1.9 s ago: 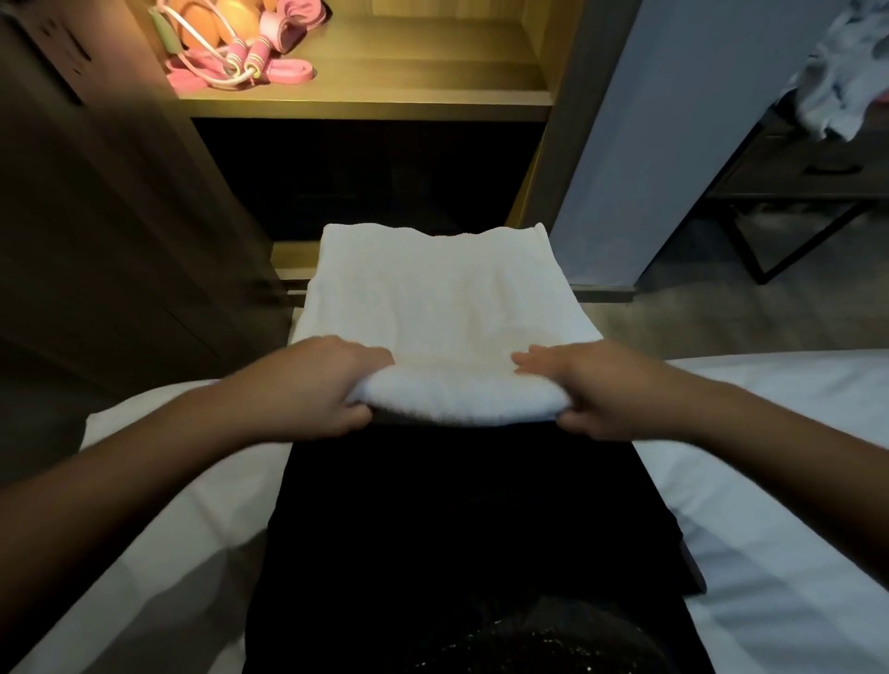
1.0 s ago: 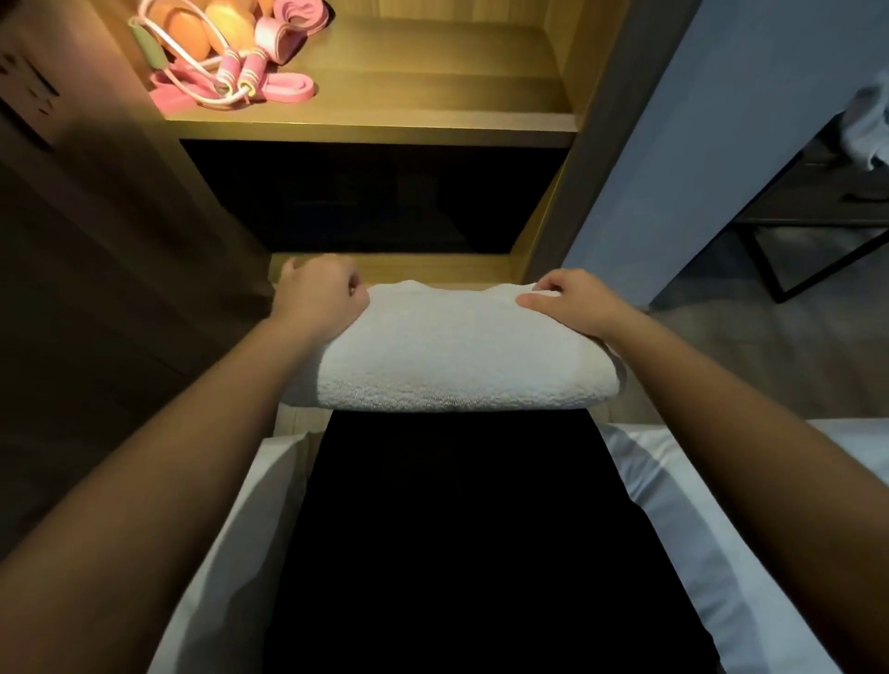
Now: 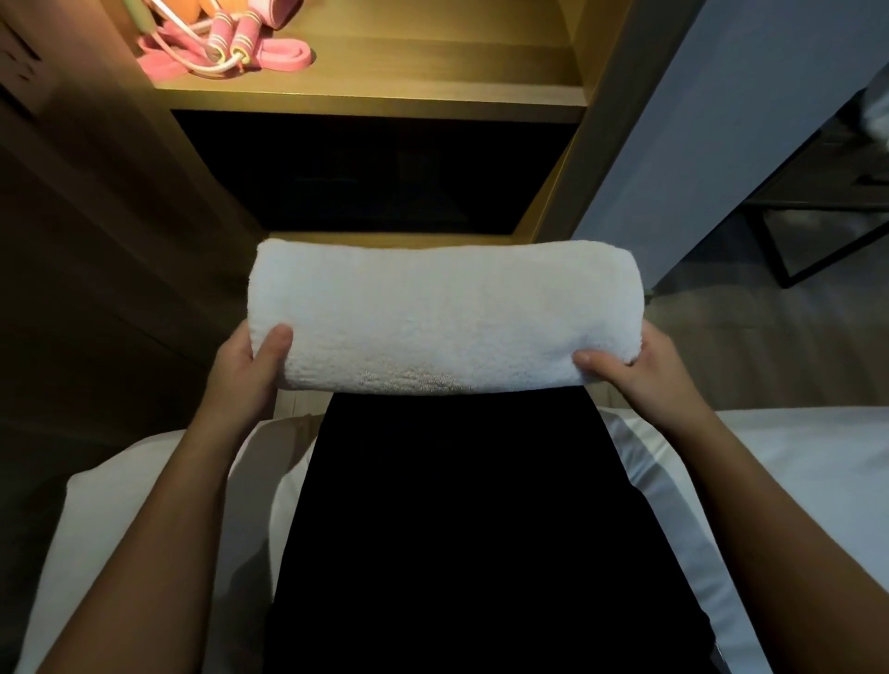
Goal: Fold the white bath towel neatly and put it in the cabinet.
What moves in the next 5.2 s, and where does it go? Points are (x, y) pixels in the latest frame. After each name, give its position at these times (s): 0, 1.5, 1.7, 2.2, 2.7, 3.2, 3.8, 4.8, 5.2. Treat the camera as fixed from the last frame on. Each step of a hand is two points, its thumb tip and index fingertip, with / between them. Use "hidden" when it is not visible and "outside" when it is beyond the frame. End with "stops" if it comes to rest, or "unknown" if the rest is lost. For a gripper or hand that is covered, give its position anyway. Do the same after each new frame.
folded white bath towel: (444, 318) (457, 337) (459, 347) (448, 340) (455, 345) (453, 345) (450, 338) (453, 330) (457, 326)
left hand: (284, 319)/(287, 311) (402, 267)/(391, 226) (456, 337)/(448, 298) (323, 306)/(333, 351) (324, 323)/(330, 340) (411, 316)/(403, 282) (471, 334)/(485, 298) (403, 404)/(413, 337) (423, 388)/(433, 333)
right hand: (580, 349)/(584, 321) (531, 282)/(551, 226) (482, 331)/(488, 297) (445, 310)/(448, 278) (427, 334)/(416, 298) (477, 321)/(471, 292) (547, 301)/(558, 306) (504, 413)/(485, 332) (497, 398)/(480, 329)

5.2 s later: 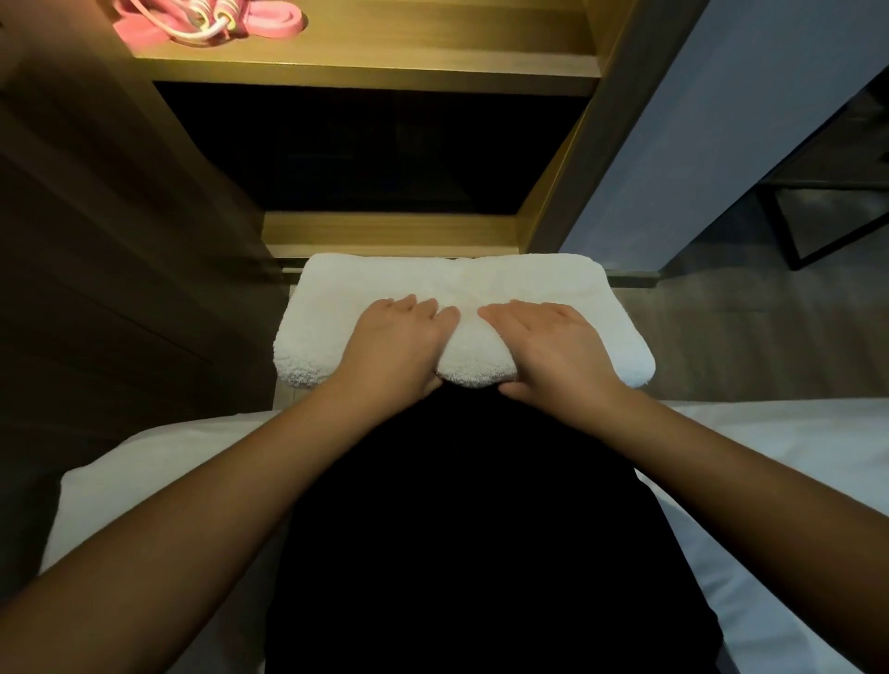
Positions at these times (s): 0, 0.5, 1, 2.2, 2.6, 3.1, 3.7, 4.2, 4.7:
left hand: (426, 382)/(435, 326) (444, 381)/(448, 318) (480, 383)/(469, 324) (382, 386)/(380, 311) (368, 379)/(357, 315) (361, 384)/(354, 315) (360, 385)/(353, 317) (343, 388)/(344, 308) (315, 337)/(315, 294)
right hand: (503, 393)/(485, 321) (499, 379)/(486, 305) (538, 385)/(527, 305) (550, 390)/(532, 304) (551, 394)/(529, 304) (443, 379)/(418, 320) (540, 401)/(539, 323) (570, 384)/(575, 322) (518, 379)/(510, 318)

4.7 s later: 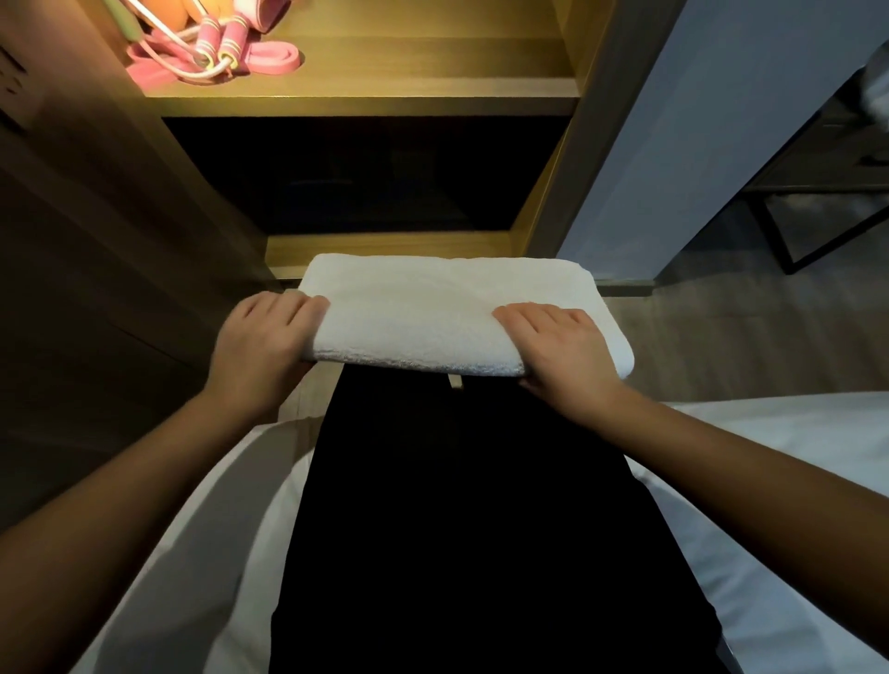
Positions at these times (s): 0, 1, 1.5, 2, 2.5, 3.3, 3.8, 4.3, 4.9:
folded white bath towel: (451, 314) (446, 324) (448, 325) (447, 247) (437, 32) (438, 11) (438, 14) outside outside
left hand: (314, 347)/(313, 305) (386, 309)/(357, 282) (332, 307)/(329, 356) (316, 234)/(328, 264) (315, 3)/(322, 44) (389, 42)/outside (410, 59)/outside (412, 29)/outside (421, 19)/outside
right hand: (511, 381)/(500, 322) (506, 306)/(533, 279) (573, 307)/(581, 360) (584, 233)/(585, 248) (575, 37)/(565, 46) (527, 65)/(562, 31) (531, 64)/outside (534, 8)/outside (524, 16)/outside

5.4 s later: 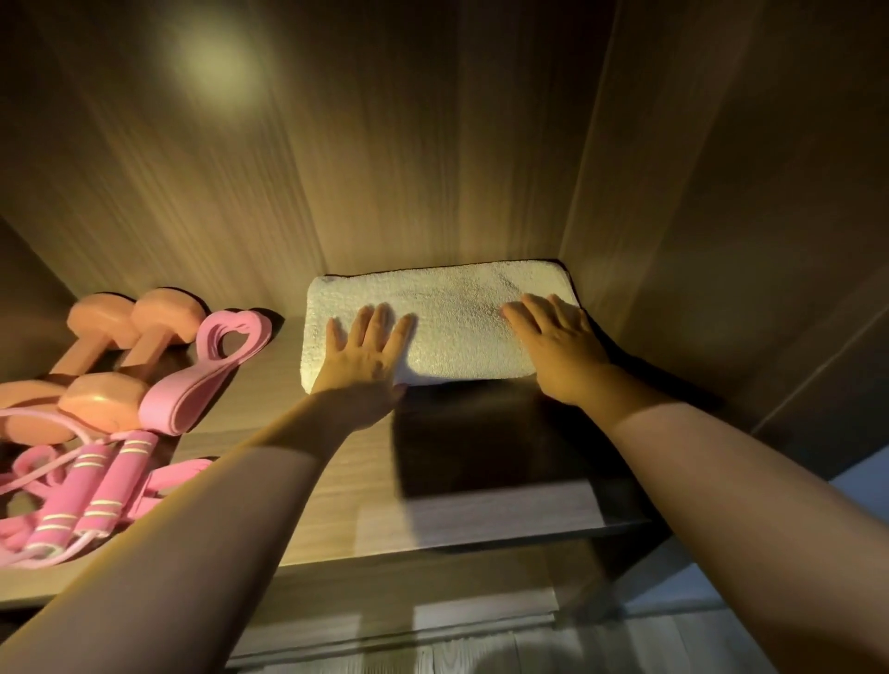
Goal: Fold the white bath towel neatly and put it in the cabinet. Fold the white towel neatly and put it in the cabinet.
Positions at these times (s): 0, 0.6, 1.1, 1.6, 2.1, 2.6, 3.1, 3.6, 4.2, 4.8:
folded white bath towel: (444, 321) (503, 288) stops
left hand: (412, 381)/(408, 309) (422, 584)/(399, 407) unknown
right hand: (547, 368)/(507, 302) (645, 605)/(592, 431) unknown

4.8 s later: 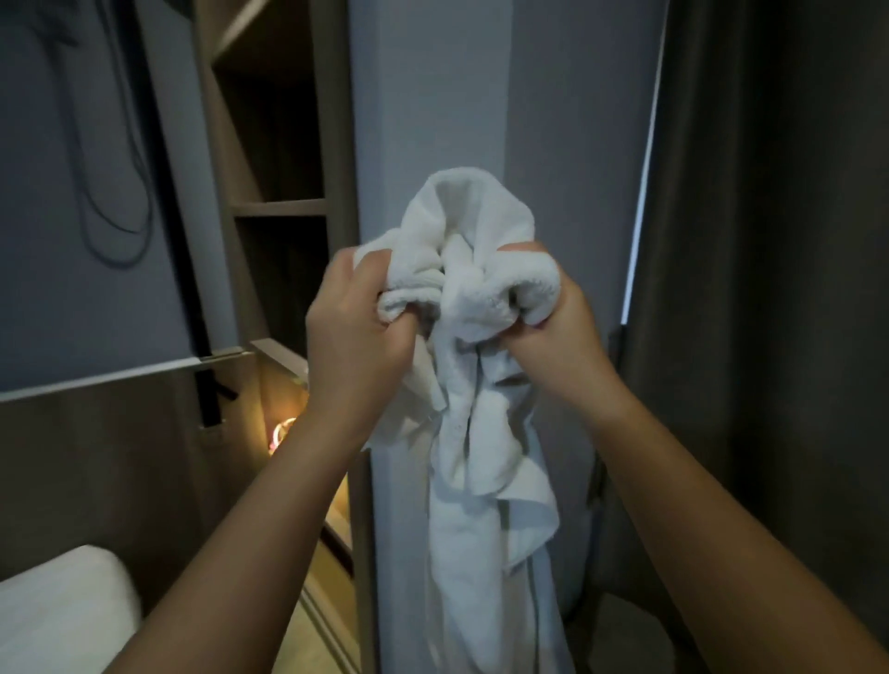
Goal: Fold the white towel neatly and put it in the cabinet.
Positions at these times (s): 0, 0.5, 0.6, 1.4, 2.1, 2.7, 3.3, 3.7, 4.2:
crumpled white towel: (469, 403) (296, 413) (288, 422) (271, 393) (250, 401) (166, 487) (61, 486) (153, 616) (153, 631)
left hand: (397, 298)/(400, 269) (255, 329)/(260, 314) (247, 340)/(252, 328) (243, 345)/(247, 331) (239, 357)/(244, 357) (165, 434)/(170, 430) (53, 418)/(77, 410) (168, 551)/(168, 549) (181, 553)/(195, 535)
right hand: (486, 304)/(487, 263) (324, 330)/(313, 311) (311, 342)/(303, 324) (270, 356)/(267, 335) (258, 372)/(259, 363) (175, 447)/(181, 443) (99, 432)/(72, 440) (161, 578)/(161, 575) (198, 552)/(220, 527)

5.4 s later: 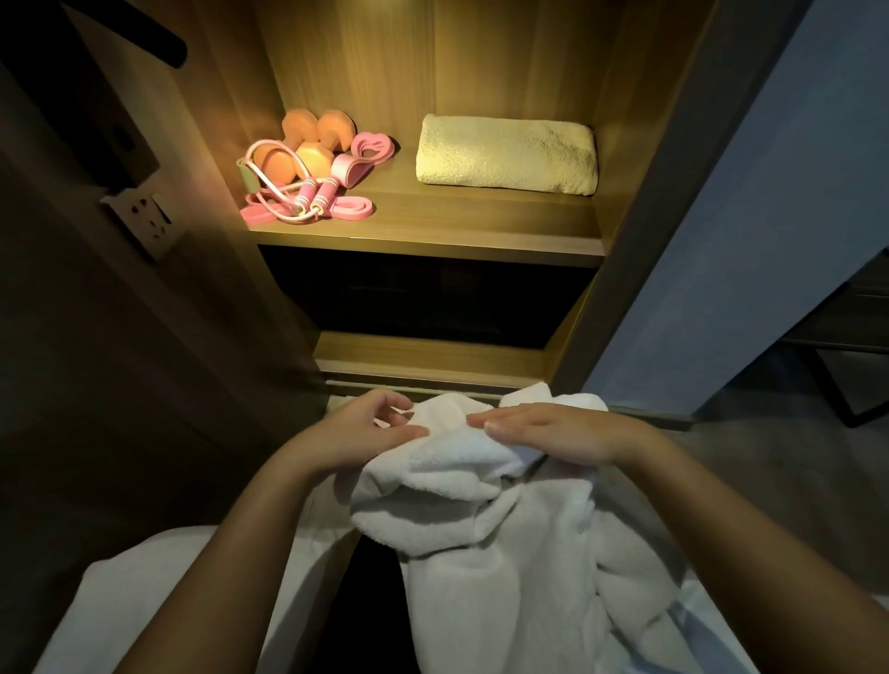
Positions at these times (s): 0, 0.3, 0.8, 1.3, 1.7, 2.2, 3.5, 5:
crumpled white towel: (507, 528) (499, 511) (477, 407) (472, 426) (495, 426) (459, 445) (463, 417) (487, 406)
left hand: (430, 426)/(419, 407) (422, 383)/(413, 383) (410, 203)/(411, 194) (415, 170)/(423, 192) (440, 304)/(439, 298) (351, 169)/(365, 158) (440, 179)/(447, 169) (416, 217)/(421, 237)
right hand: (487, 421)/(462, 422) (472, 436)/(453, 377) (456, 250)/(443, 251) (476, 231)/(454, 231) (488, 216)/(462, 202) (402, 358)/(417, 234) (447, 165)/(445, 180) (534, 250)/(516, 261)

